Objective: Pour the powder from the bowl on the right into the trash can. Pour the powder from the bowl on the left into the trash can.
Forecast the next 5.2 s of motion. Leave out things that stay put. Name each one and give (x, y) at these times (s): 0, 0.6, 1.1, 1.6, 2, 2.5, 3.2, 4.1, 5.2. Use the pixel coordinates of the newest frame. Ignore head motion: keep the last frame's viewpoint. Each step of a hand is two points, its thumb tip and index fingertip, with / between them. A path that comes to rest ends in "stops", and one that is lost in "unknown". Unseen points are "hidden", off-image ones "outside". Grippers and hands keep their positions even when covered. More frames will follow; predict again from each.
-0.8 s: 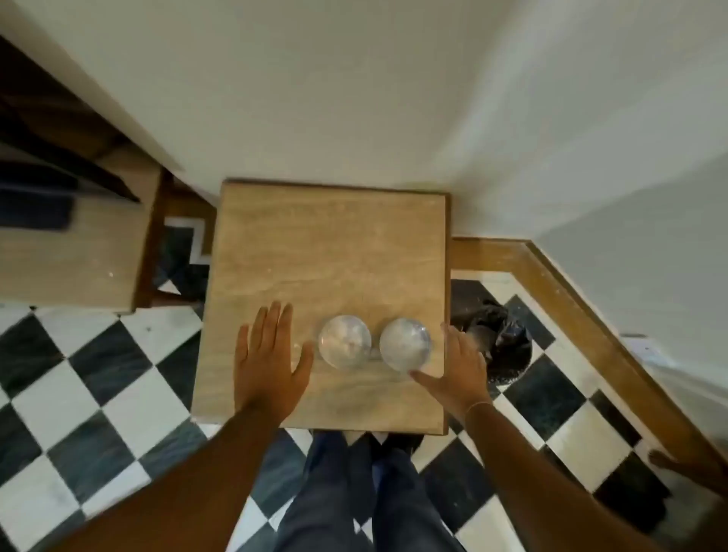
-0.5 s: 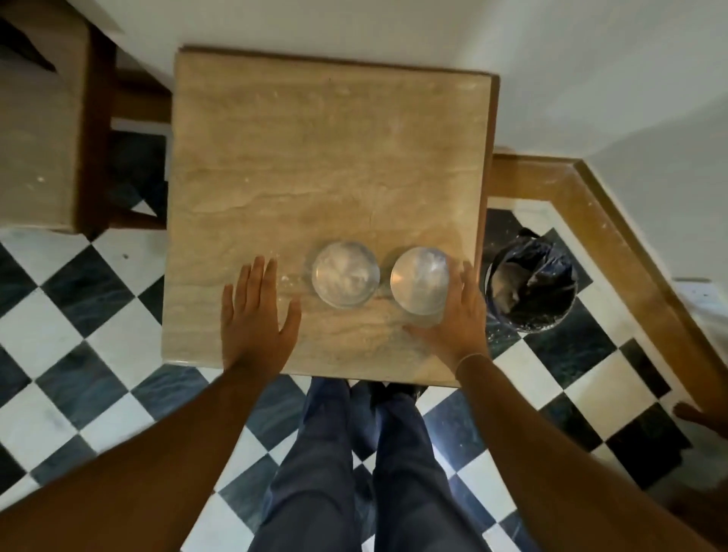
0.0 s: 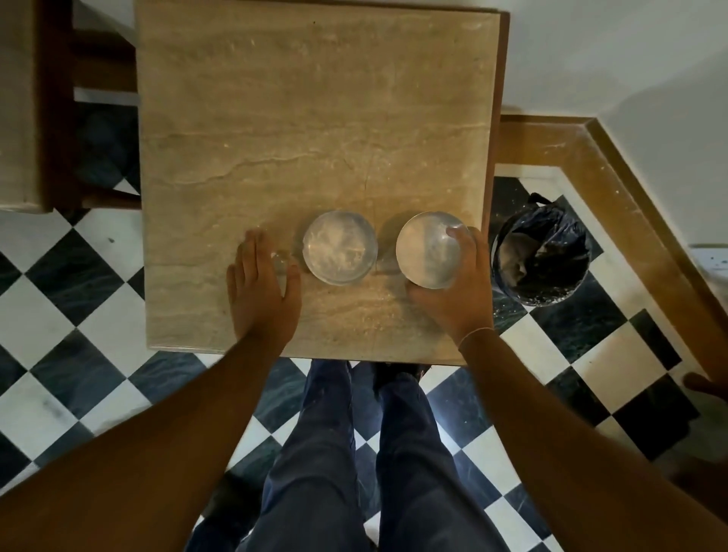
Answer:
small round steel bowl: (432, 250) (419, 233) (493, 257) (587, 243) (590, 241) (576, 259) (431, 256) hidden (433, 249)
small round steel bowl: (340, 247) (340, 247) (340, 247) (340, 247) (340, 247) (340, 247) (346, 245) (483, 259) (601, 250)
left hand: (290, 263)/(259, 233) (373, 216)/(377, 208) (439, 218)/(431, 211) (435, 237)/(419, 185) (414, 248)/(399, 199) (397, 251)/(367, 199) (370, 282)/(334, 205) (503, 308)/(493, 184) (355, 251)/(323, 206)
right hand: (401, 284)/(449, 228) (387, 275)/(457, 206) (531, 228)/(463, 230) (554, 239)/(610, 219) (556, 232)/(616, 220) (561, 241)/(602, 243) (451, 233)/(449, 246) (519, 212)/(444, 219) (573, 229)/(633, 221)

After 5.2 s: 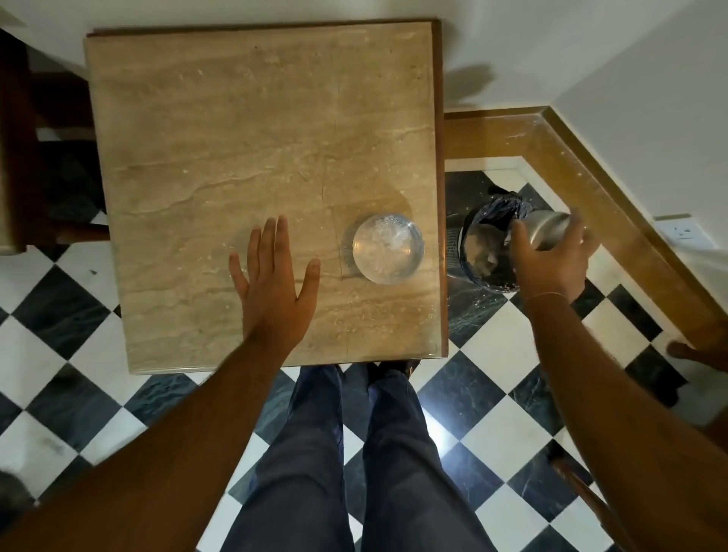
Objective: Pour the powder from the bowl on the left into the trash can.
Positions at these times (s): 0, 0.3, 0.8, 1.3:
small round steel bowl: (545, 233) (540, 241) (398, 273) (302, 266)
left hand: (311, 259)/(276, 220) (315, 269)/(281, 228) (424, 329)/(379, 199) (339, 291)/(286, 230)
right hand: (517, 217)/(573, 203) (507, 221)/(556, 216) (422, 228)/(385, 238) (430, 219)/(414, 234)

